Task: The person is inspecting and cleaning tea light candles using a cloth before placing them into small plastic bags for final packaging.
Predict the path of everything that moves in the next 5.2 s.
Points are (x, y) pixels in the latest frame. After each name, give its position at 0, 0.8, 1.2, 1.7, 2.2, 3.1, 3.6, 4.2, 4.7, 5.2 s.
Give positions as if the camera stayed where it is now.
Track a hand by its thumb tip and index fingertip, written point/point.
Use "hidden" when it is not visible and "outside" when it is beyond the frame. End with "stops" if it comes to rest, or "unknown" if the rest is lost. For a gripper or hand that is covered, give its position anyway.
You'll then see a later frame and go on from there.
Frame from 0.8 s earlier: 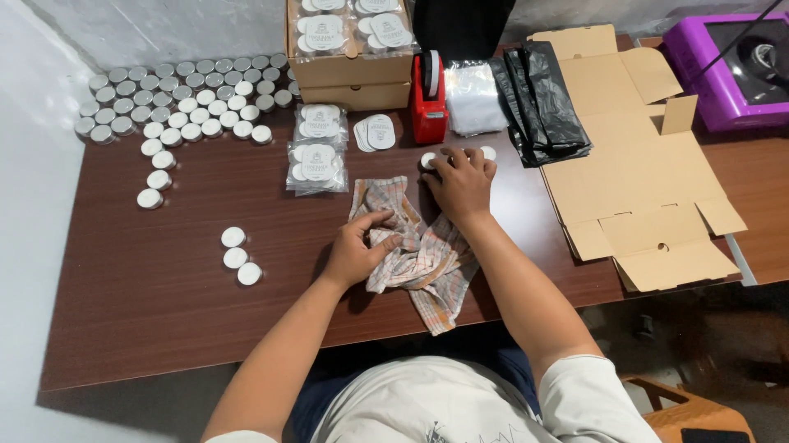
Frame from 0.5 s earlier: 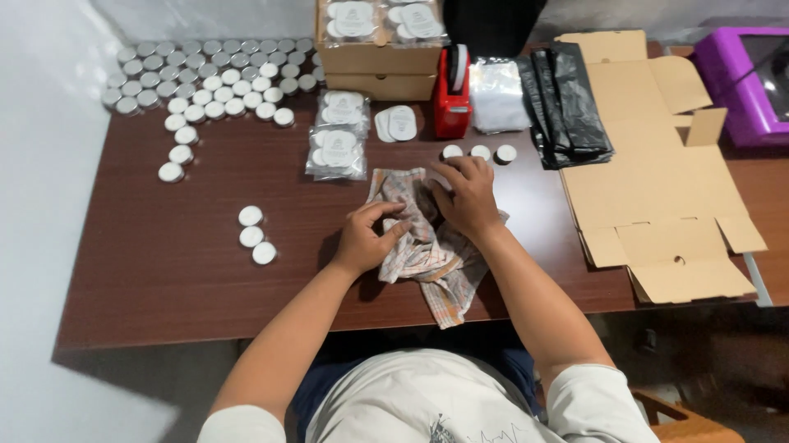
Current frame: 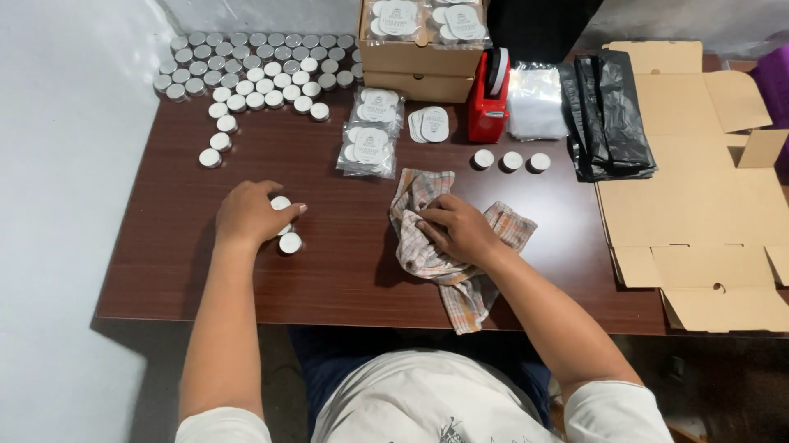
white tea light candle: (280, 204) (416, 203) (417, 204) (413, 208) (408, 203) (407, 200) (404, 195) (407, 196) (414, 200) (421, 204)
left hand: (298, 210)/(278, 192) (426, 208)/(426, 193) (420, 210)/(423, 198) (418, 212)/(420, 199) (420, 223)/(420, 181) (410, 200)/(414, 188) (403, 191)/(411, 186) (410, 195)/(416, 187) (424, 206)/(428, 203) (416, 204)/(421, 190)
right hand: (422, 224)/(420, 216) (440, 208)/(437, 189) (438, 202)/(429, 191) (428, 233)/(417, 191) (415, 245)/(404, 215) (420, 234)/(416, 185) (407, 251)/(405, 196) (411, 251)/(410, 193) (415, 239)/(421, 180) (453, 202)/(454, 176)

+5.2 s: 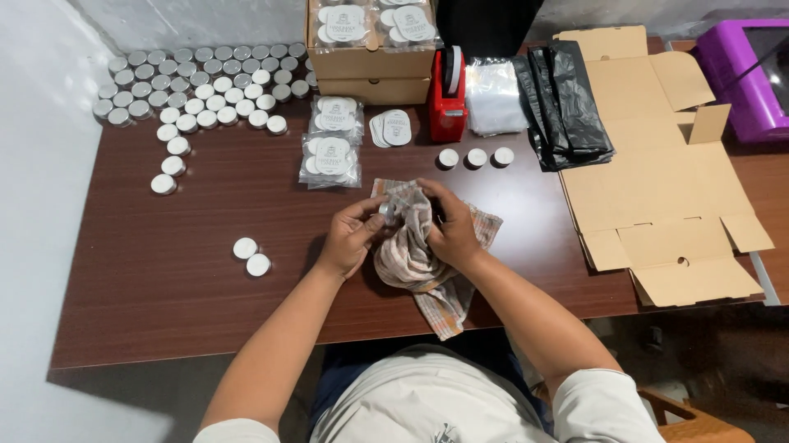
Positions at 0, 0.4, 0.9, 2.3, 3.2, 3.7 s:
white tea light candle: (387, 212) (387, 215) (385, 216) (375, 211) stops
left hand: (383, 212)/(387, 197) (397, 222)/(395, 203) (391, 224)/(390, 202) (377, 208)/(383, 196) (372, 208)/(386, 209) (362, 207)/(378, 199)
right hand: (420, 206)/(419, 180) (407, 209)/(390, 202) (411, 214)/(389, 206) (402, 228)/(379, 195) (396, 224)/(372, 205) (403, 227)/(383, 202)

